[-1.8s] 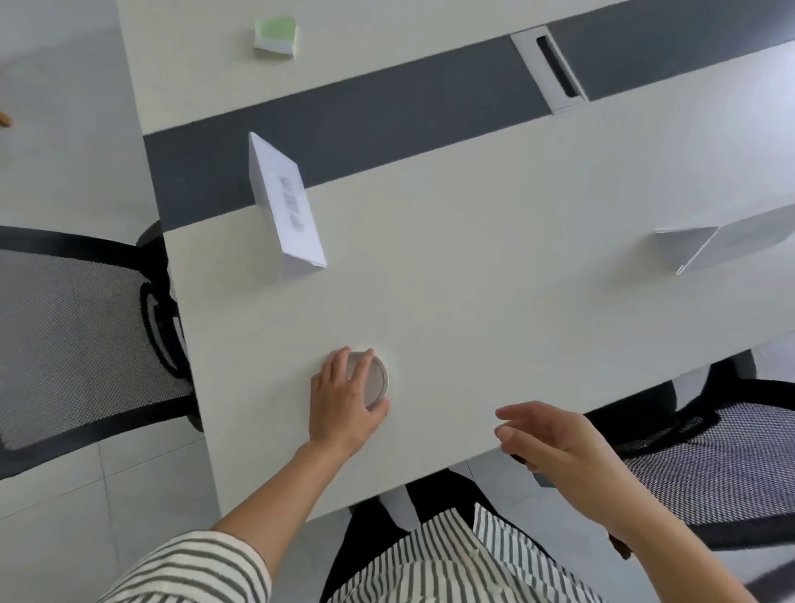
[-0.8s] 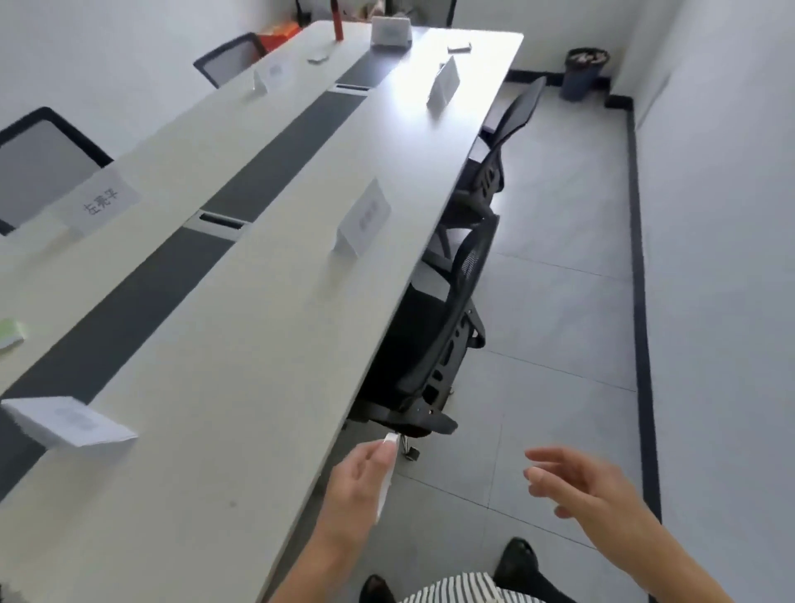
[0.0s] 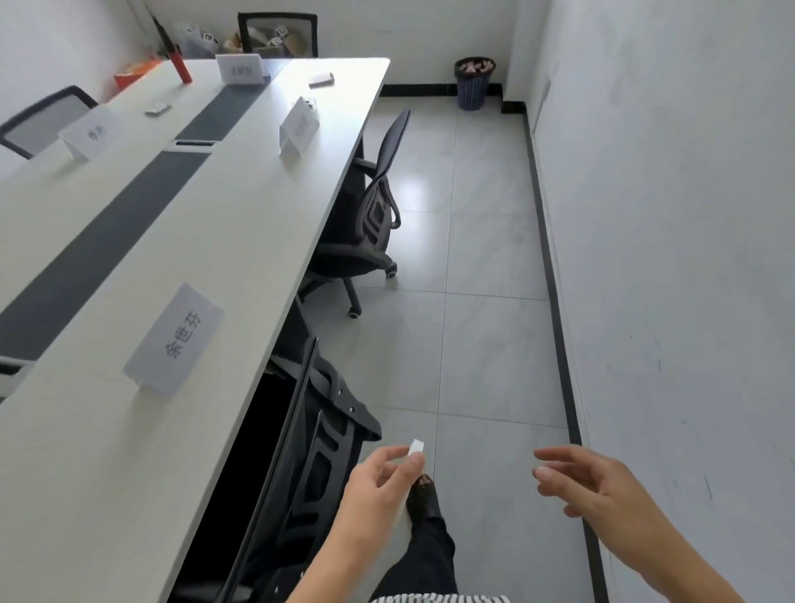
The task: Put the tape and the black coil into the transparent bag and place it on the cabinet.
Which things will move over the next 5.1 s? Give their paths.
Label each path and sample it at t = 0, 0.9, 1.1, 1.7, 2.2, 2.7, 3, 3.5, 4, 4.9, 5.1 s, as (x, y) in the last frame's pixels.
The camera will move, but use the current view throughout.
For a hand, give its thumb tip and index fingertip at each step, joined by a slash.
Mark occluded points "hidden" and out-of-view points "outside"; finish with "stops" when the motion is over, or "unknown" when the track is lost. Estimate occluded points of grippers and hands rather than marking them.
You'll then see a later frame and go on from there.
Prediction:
white tape roll: (415, 453) (474, 112) (466, 101) (447, 27) (435, 2) (370, 14) (353, 28) (344, 53) (329, 61) (328, 59) (335, 62)
black coil in transparent bag: (311, 103) (311, 103) (311, 103) (311, 103) (311, 103) (311, 103) (311, 103) (311, 103) (303, 66) (331, 63) (339, 67)
left hand: (425, 450)/(421, 447) (479, 107)/(472, 134) (472, 94)/(463, 120) (451, 21)/(448, 42) outside/(434, 18) (372, 7)/(368, 31) (346, 25)/(352, 39) (335, 59)/(337, 66) (321, 66)/(323, 71) (324, 62)/(315, 67) (333, 66)/(324, 70)
right hand: (537, 474)/(530, 460) (533, 122)/(530, 121) (521, 98)/(518, 95) (492, 35)/(490, 35) (468, 11)/(465, 11) (392, 17)/(388, 19) (361, 28)/(358, 32) (300, 94)/(289, 99) (301, 69)/(302, 64) (313, 68)/(308, 69) (322, 79)/(312, 76)

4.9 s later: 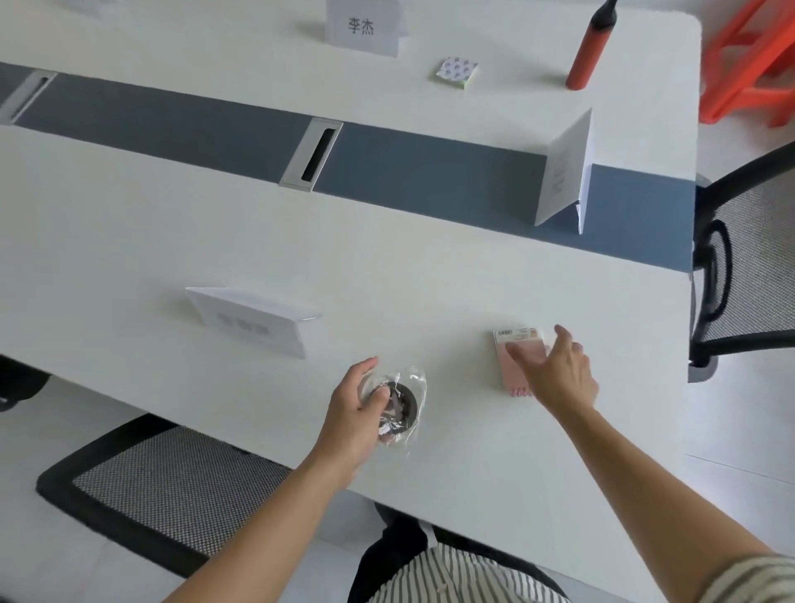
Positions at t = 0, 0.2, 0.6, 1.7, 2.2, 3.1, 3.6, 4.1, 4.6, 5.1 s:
white tape roll: (379, 400) (376, 422) (343, 438) outside outside outside outside outside outside outside
black coil in transparent bag: (395, 407) (390, 430) (358, 446) outside outside outside outside outside outside outside
pink spiral notepad: (522, 361) (513, 362) (496, 362) outside outside outside outside outside outside outside
left hand: (382, 388)/(381, 358) (381, 411)/(383, 384) (347, 421)/(348, 395) outside outside outside outside outside outside outside
right hand: (509, 347)/(555, 332) (488, 371)/(540, 342) (509, 353)/(512, 348) outside outside outside outside outside outside outside

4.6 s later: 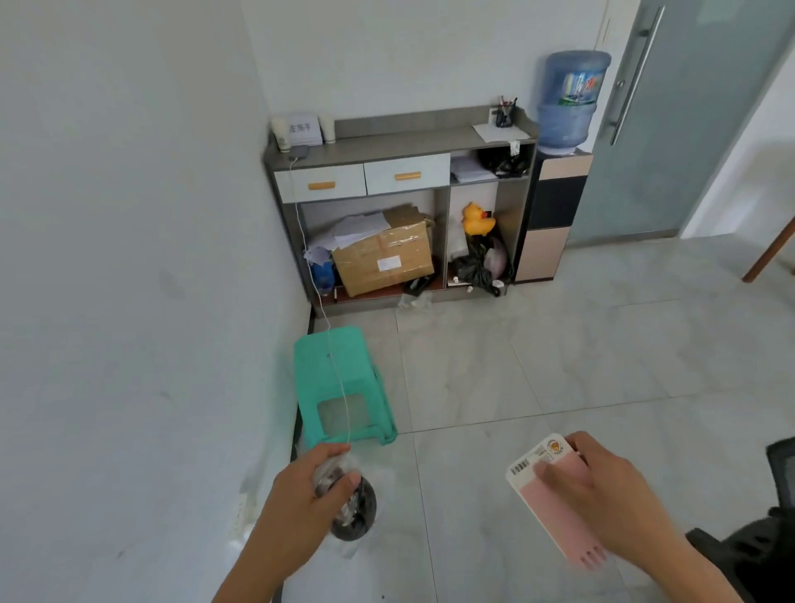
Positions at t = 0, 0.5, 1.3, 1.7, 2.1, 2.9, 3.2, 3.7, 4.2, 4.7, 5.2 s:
white tape roll: (335, 479) (412, 247) (374, 146) (366, 129) (347, 123) (340, 126) (359, 126) (378, 126) stops
black coil in transparent bag: (352, 507) (421, 250) (379, 144) (370, 128) (352, 121) (341, 118) (363, 114) (394, 111) (379, 117) stops
pink spiral notepad: (559, 501) (529, 279) (438, 161) (423, 146) (383, 133) (361, 139) stops
left hand: (357, 473)/(355, 453) (420, 256)/(422, 244) (380, 151)/(379, 146) (370, 135)/(369, 129) (351, 130)/(349, 124) (339, 127)/(340, 124) (360, 123)/(362, 122) (375, 121)/(379, 123) (372, 134)/(364, 137) stops
right hand: (538, 464)/(551, 464) (517, 254)/(525, 256) (430, 146)/(434, 146) (416, 132)/(419, 133) (380, 120)/(379, 121) (358, 133)/(363, 138) (370, 123)/(370, 124) (402, 120)/(402, 120) (380, 124)/(385, 121) (376, 135)/(378, 137) (376, 134)/(380, 133)

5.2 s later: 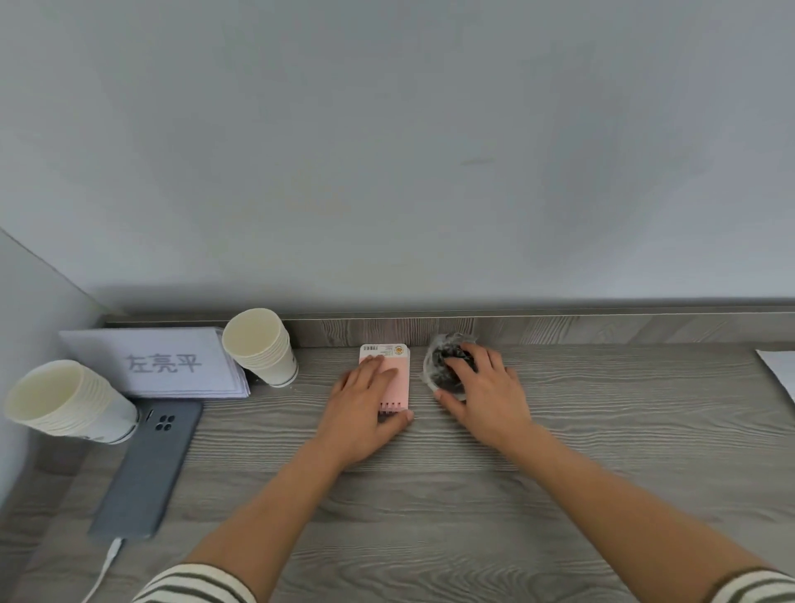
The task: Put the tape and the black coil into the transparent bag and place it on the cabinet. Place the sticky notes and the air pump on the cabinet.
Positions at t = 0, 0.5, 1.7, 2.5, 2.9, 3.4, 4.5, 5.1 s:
left hand: (411, 408)/(394, 364) (437, 527)/(446, 510) unknown
right hand: (438, 390)/(449, 360) (534, 574)/(530, 558) unknown

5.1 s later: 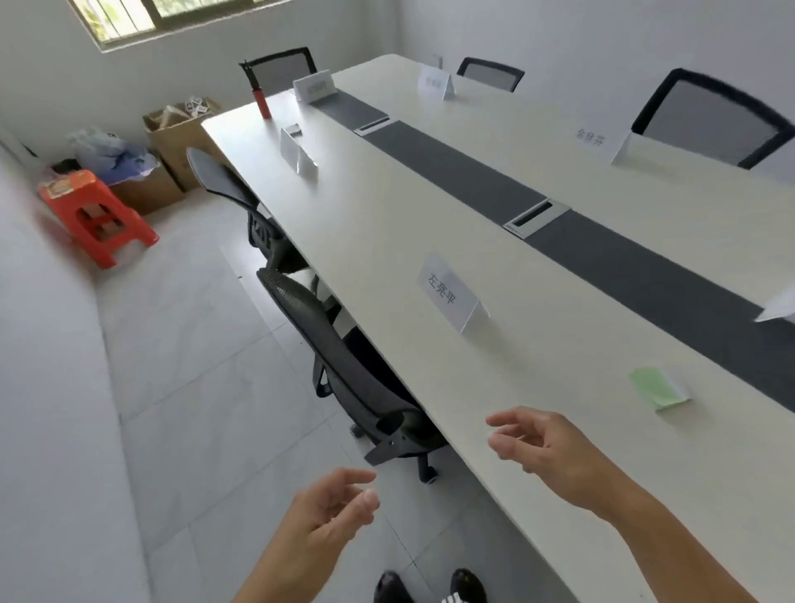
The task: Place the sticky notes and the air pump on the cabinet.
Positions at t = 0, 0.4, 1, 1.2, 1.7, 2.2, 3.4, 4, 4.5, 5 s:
green sticky notes: (658, 387) (658, 387) (647, 376) (639, 382) (556, 334) (305, 400) (120, 245) (108, 175) (105, 122) (134, 98)
left hand: (379, 493)/(380, 485) (445, 348)/(453, 344) (506, 344)/(502, 348) (509, 347)/(510, 345) (435, 345)/(439, 338) (175, 444)/(183, 433) (13, 267)/(20, 267) (36, 183)/(42, 183) (52, 130)/(56, 130) (100, 87)/(105, 89)
right hand: (488, 440)/(483, 428) (561, 390)/(564, 391) (641, 380)/(666, 372) (633, 378)/(666, 382) (540, 305)/(564, 331) (276, 387)/(311, 386) (103, 246)/(121, 238) (97, 175)/(109, 171) (95, 123)/(105, 120) (132, 95)/(139, 95)

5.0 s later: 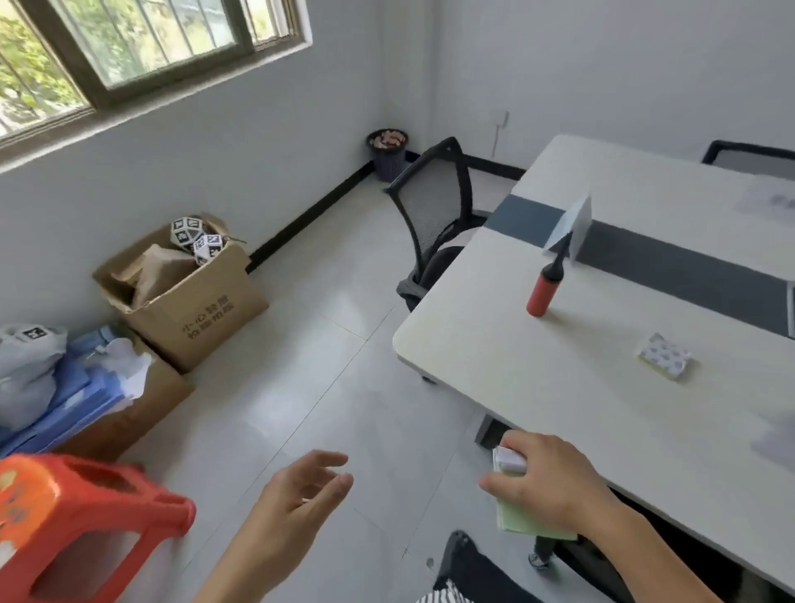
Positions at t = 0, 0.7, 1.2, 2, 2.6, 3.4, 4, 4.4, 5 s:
green sticky notes: (528, 500) (557, 343) (645, 344) (657, 347) (636, 353) (569, 385) outside outside hidden
yellow sticky notes with patterned backing: (665, 356) (665, 356) (665, 356) (665, 356) (635, 368) (550, 398) outside outside hidden
red and black air pump: (549, 281) (549, 281) (549, 281) (547, 281) (536, 262) (525, 276) (605, 571) outside hidden
left hand: (352, 478)/(353, 468) (464, 299)/(468, 299) (521, 278)/(525, 281) (556, 291)/(553, 274) (540, 273)/(540, 267) (529, 288)/(530, 278) outside/(613, 594) outside unknown
right hand: (485, 473)/(521, 474) (535, 321)/(567, 329) (637, 333)/(654, 343) (642, 346)/(664, 338) (629, 341)/(649, 350) (586, 353)/(590, 393) outside outside unknown

